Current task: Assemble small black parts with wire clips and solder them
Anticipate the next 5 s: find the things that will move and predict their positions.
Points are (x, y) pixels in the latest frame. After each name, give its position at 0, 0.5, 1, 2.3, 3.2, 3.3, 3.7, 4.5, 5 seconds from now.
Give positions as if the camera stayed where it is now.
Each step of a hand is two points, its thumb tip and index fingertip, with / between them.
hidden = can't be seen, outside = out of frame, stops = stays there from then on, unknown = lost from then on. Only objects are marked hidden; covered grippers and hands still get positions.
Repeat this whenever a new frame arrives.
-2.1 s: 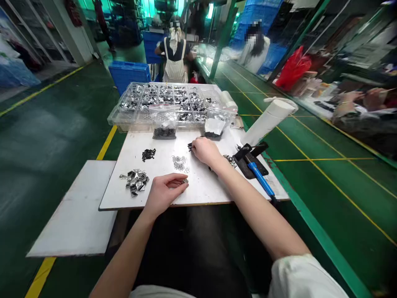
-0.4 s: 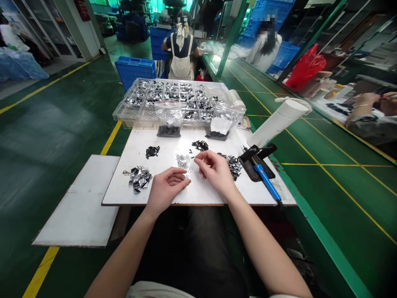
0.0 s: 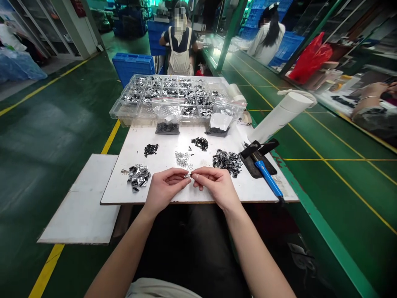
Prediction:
right hand: (193, 176)/(192, 175) (191, 175)/(190, 174) (190, 175)/(190, 174) (190, 178)/(191, 174) (191, 184)/(186, 178) (192, 183)/(186, 178) (191, 182)/(183, 175) (193, 179)/(188, 178) (190, 176)/(187, 177)

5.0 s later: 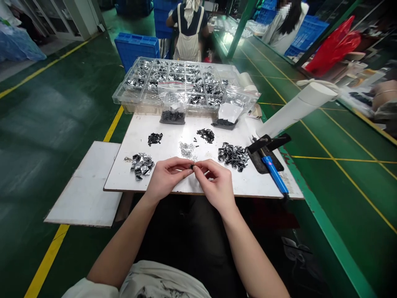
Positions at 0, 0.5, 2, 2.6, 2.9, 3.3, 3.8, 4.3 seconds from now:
blue-handled soldering iron: (268, 162) (268, 162) (295, 181) (244, 182) (241, 179) (238, 180) (235, 179) (234, 180)
right hand: (195, 167)/(192, 167) (196, 166)/(193, 167) (273, 164)/(339, 177) (244, 192)/(238, 172) (243, 188)/(239, 168) (240, 187)/(238, 171) (237, 186)/(236, 170) (236, 187)/(235, 173)

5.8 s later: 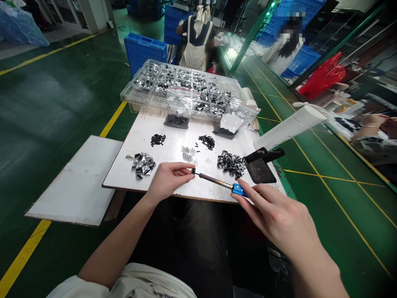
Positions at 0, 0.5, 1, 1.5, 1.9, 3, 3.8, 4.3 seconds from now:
blue-handled soldering iron: (237, 189) (235, 189) (233, 191) (233, 192) (293, 202) (267, 175) stops
small black and silver clip: (193, 171) (193, 171) (193, 171) (192, 170) (193, 170) (200, 187) (193, 175) (196, 172)
tiny black plastic piece: hidden hidden hidden hidden hidden (160, 141) (204, 165) (198, 174)
left hand: (197, 177)/(196, 166) (197, 177)/(196, 167) (197, 177)/(196, 167) (196, 177)/(195, 167) (196, 177)/(194, 167) (197, 190)/(205, 187) (194, 177)/(197, 173) (197, 176)/(198, 170)
right hand: (238, 196)/(239, 181) (236, 195)/(238, 180) (235, 197)/(236, 184) (235, 198)/(236, 185) (290, 202)/(294, 202) (161, 142)/(162, 145) (204, 165)/(204, 162) (199, 176)/(197, 174)

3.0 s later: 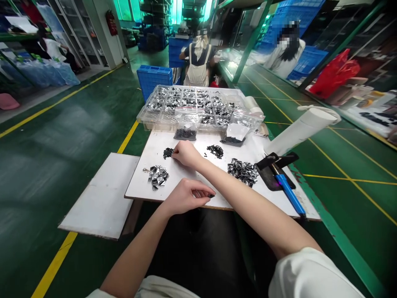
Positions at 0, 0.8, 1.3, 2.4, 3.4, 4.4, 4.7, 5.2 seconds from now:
small black and silver clip: (212, 195) (204, 184) (207, 181) (207, 183) (205, 184) (206, 179) (205, 180) (207, 184)
tiny black plastic piece: (172, 154) (214, 174) (208, 183) (207, 184) hidden hidden hidden hidden
left hand: (209, 199)/(217, 196) (205, 186)/(207, 182) (207, 184)/(208, 179) (207, 186)/(210, 179) (207, 184)/(200, 179) (207, 184)/(206, 178) (207, 184)/(205, 177) (209, 189)/(209, 179)
right hand: (173, 155)/(174, 158) (213, 174)/(213, 171) (209, 185)/(207, 183) (206, 185)/(211, 186) (210, 189)/(202, 182) (211, 184)/(204, 177) (209, 183)/(203, 177) (223, 184)/(224, 176)

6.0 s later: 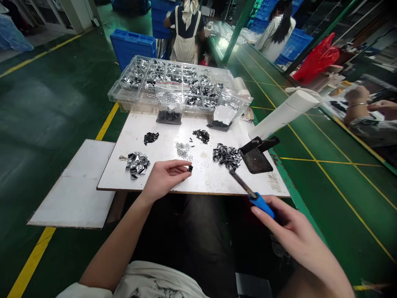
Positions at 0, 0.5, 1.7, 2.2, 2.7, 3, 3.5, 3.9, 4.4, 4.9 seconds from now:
blue-handled soldering iron: (257, 200) (232, 187) (230, 185) (233, 187) (227, 186) (227, 185) (229, 188) (227, 189) (225, 191) (233, 189)
right hand: (256, 207)/(254, 202) (235, 196)/(233, 182) (234, 194)/(233, 183) (234, 196)/(238, 180) (231, 194)/(234, 182) (228, 193)/(232, 183) (231, 195)/(236, 182) (228, 195)/(234, 185) (226, 197)/(235, 194) (236, 199)/(240, 187)

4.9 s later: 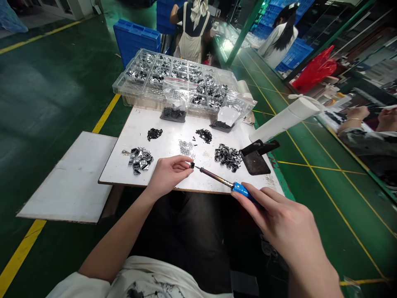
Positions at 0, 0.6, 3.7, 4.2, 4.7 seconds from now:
blue-handled soldering iron: (238, 188) (231, 187) (260, 165) stops
left hand: (195, 171)/(195, 162) (195, 172)/(195, 163) (205, 160)/(203, 156) (150, 145)/(150, 144) (149, 138)/(148, 142)
right hand: (240, 198)/(242, 187) (231, 195)/(236, 186) unknown

